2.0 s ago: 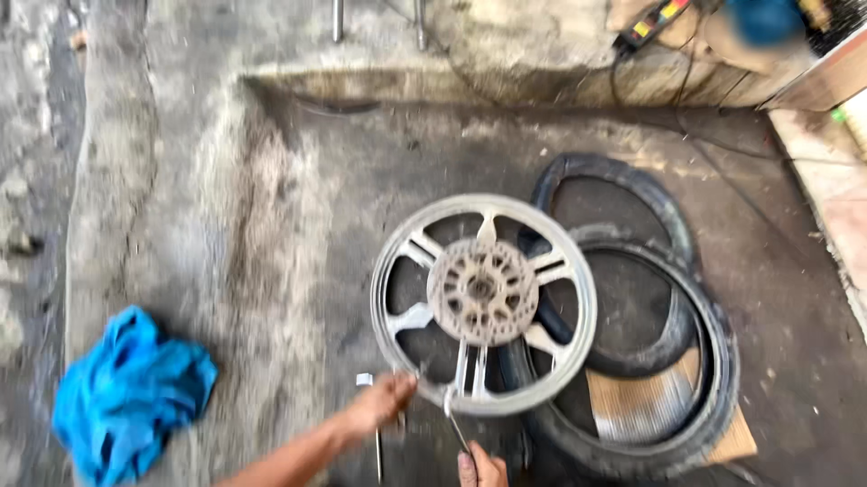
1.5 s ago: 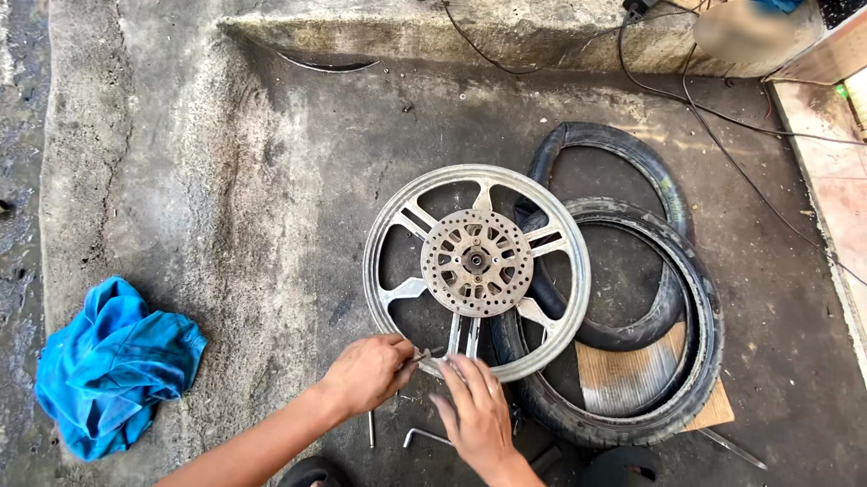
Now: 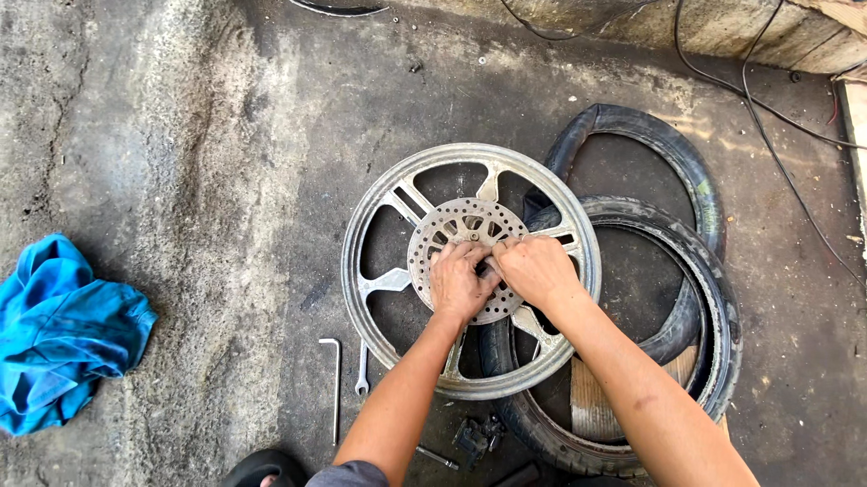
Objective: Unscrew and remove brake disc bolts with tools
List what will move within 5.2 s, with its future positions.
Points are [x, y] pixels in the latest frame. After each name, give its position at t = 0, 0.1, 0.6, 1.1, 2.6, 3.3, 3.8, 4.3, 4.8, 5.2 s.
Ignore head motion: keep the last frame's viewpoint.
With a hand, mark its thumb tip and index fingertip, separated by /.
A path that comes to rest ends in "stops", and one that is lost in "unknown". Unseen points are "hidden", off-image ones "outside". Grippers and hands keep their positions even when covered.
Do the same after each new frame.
ball-peen hammer: [518, 478] [518, 478] [518, 478] [518, 478] [518, 478] [518, 478] outside outside [505, 440] [534, 325]
small metal hex bit: [488, 258] [487, 259] hidden hidden hidden [467, 268] [479, 277] stops
left hand: [494, 273]/[492, 258] [494, 270]/[494, 257] [495, 271]/[494, 256] [505, 269]/[500, 263] [449, 313]/[433, 309] [461, 274]/[467, 265] [478, 278]/[478, 268] [467, 285]/[471, 277] stops
right hand: [504, 257]/[508, 261] [506, 258]/[512, 264] [509, 263]/[510, 267] [559, 178]/[575, 189] [536, 362]/[528, 357] [468, 268]/[470, 265] outside outside [529, 464]/[549, 454] [548, 369]/[546, 353]

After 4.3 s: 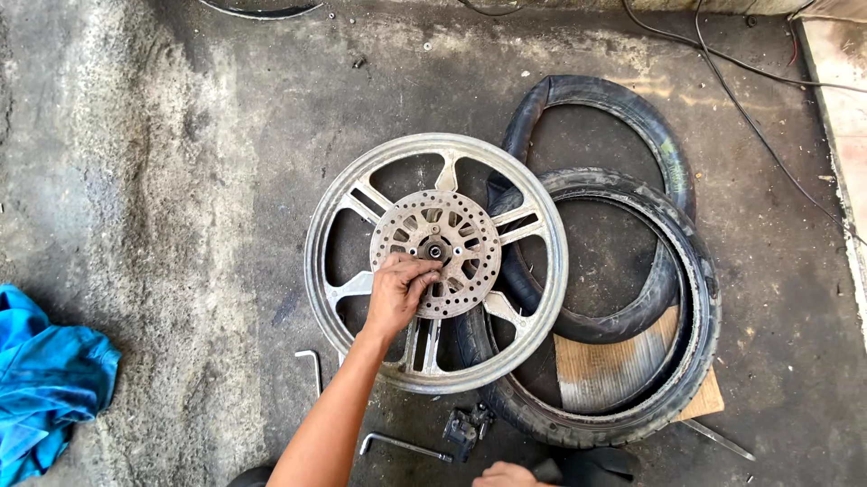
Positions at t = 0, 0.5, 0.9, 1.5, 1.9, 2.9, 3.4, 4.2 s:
ball-peen hammer: [539, 472] [494, 422] [510, 306] [493, 286] [497, 286] [477, 272] [506, 255] [488, 262]
left hand: [438, 275]/[442, 266] [441, 273]/[449, 263] [445, 279]/[445, 263] [447, 277]/[442, 266] [446, 278]/[441, 271] [407, 231]/[378, 217] [407, 232]/[381, 228] [405, 231]/[381, 231]
right hand: outside [516, 444]/[535, 431] [523, 348]/[522, 333] [508, 323]/[516, 309] [509, 323]/[518, 310] [500, 309]/[504, 289] [521, 297]/[524, 289] [506, 297]/[517, 294]

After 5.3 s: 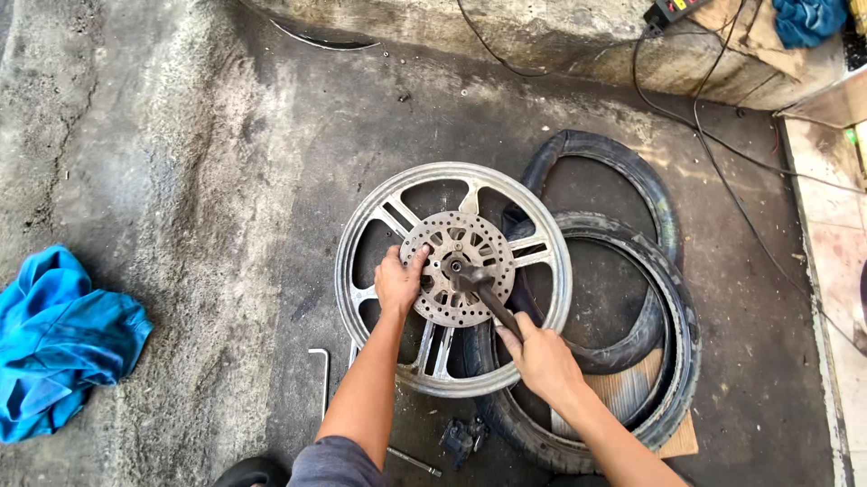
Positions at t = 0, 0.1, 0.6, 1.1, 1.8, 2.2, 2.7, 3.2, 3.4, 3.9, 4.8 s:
ball-peen hammer: [492, 302] [505, 279] [501, 294] [647, 372] [525, 308] [533, 313] [520, 314] [514, 311] [510, 308] stops
left hand: [429, 246]/[403, 251] [428, 245]/[399, 245] [427, 244]/[400, 245] [427, 245]/[404, 249] [425, 262]/[422, 247] [449, 278]/[444, 267] [451, 284]/[457, 274] stops
right hand: [508, 330]/[514, 330] [517, 317]/[517, 310] [510, 328]/[506, 326] [615, 378]/[568, 340] [527, 340]/[531, 332] [536, 342]/[537, 336] [527, 346]/[528, 337] [520, 343]/[524, 336] stops

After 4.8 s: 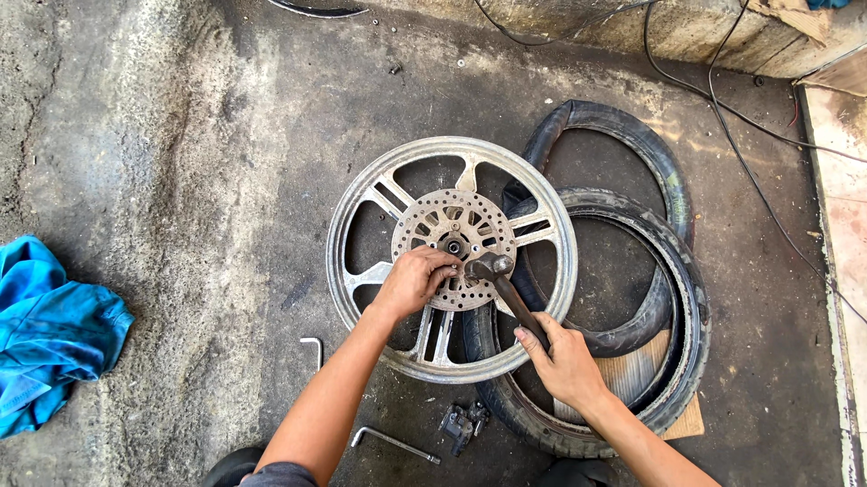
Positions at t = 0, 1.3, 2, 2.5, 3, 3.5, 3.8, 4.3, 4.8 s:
ball-peen hammer: [509, 295] [502, 291] [491, 289] [495, 278] [507, 284] [602, 285] [509, 280] [527, 269] [517, 278]
right hand: [518, 331]/[522, 322] [514, 327]/[517, 319] [501, 321]/[520, 319] [510, 318]/[521, 316] [515, 326]/[525, 324] [571, 325]/[567, 312] [517, 324]/[520, 320] [533, 313]/[525, 308] [522, 318]/[523, 312]

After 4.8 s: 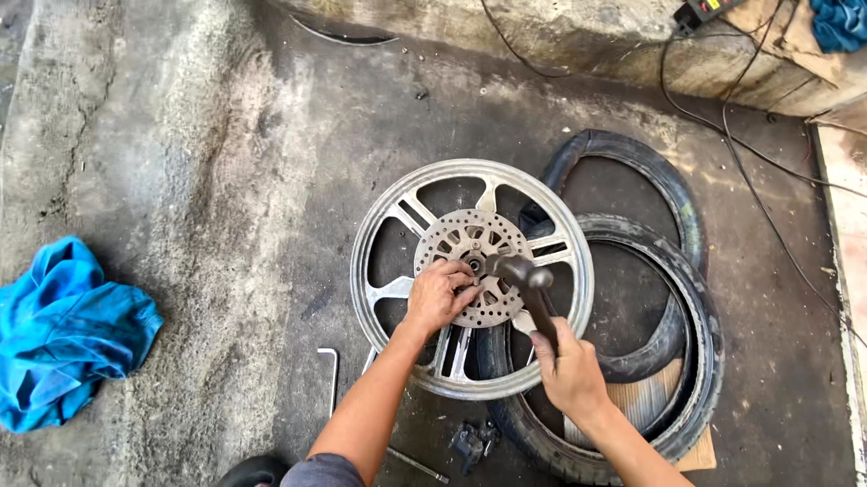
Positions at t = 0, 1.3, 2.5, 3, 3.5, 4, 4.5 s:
ball-peen hammer: [534, 298] [609, 326] [542, 302] [508, 303] outside [510, 476] [510, 476]
L-shaped socket wrench: [415, 464] [415, 464] [415, 464] [415, 464] [415, 464] [394, 469] [439, 346]
left hand: [483, 291]/[474, 282] [486, 289]/[477, 285] [483, 292]/[473, 283] [476, 292]/[473, 288] [476, 293]/[475, 274] [394, 287]/[390, 273] [459, 291]/[457, 297]
right hand: [537, 337]/[539, 331] [571, 336]/[569, 330] [540, 336]/[541, 328] [509, 352]/[527, 345] outside [427, 459]/[422, 455] [425, 345]/[414, 344]

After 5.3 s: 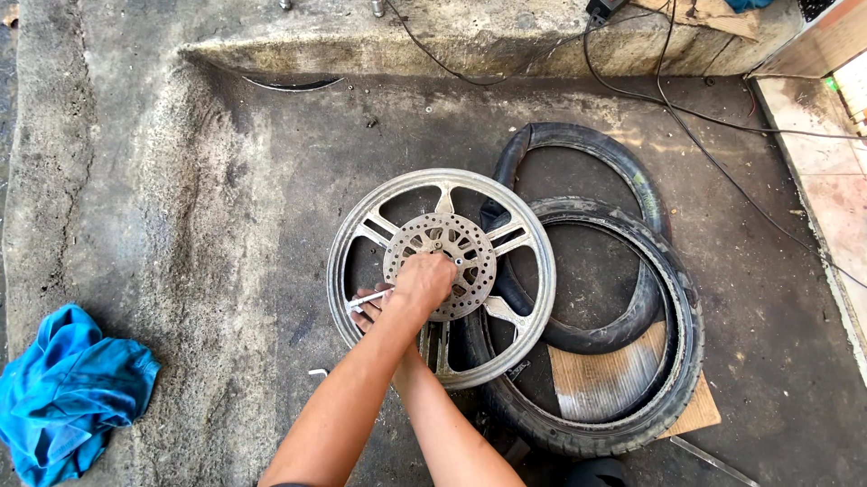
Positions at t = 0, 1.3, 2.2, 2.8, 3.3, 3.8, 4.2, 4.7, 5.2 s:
L-shaped socket wrench: [375, 296] [427, 301] [489, 271] [480, 297] [386, 294] [441, 237] [456, 232] [435, 220] [438, 271]
left hand: [440, 278]/[440, 284] [351, 272]/[327, 279] [352, 269]/[342, 280] [348, 289]/[325, 280] [349, 284]/[331, 274] stops
right hand: [396, 292]/[384, 290] [427, 308]/[398, 320] [483, 281]/[499, 309] [521, 295]/[524, 297] [274, 331]/[322, 293] [449, 246]/[473, 254] [472, 251]/[481, 252] [416, 277]/[448, 282] [433, 307]/[468, 319]

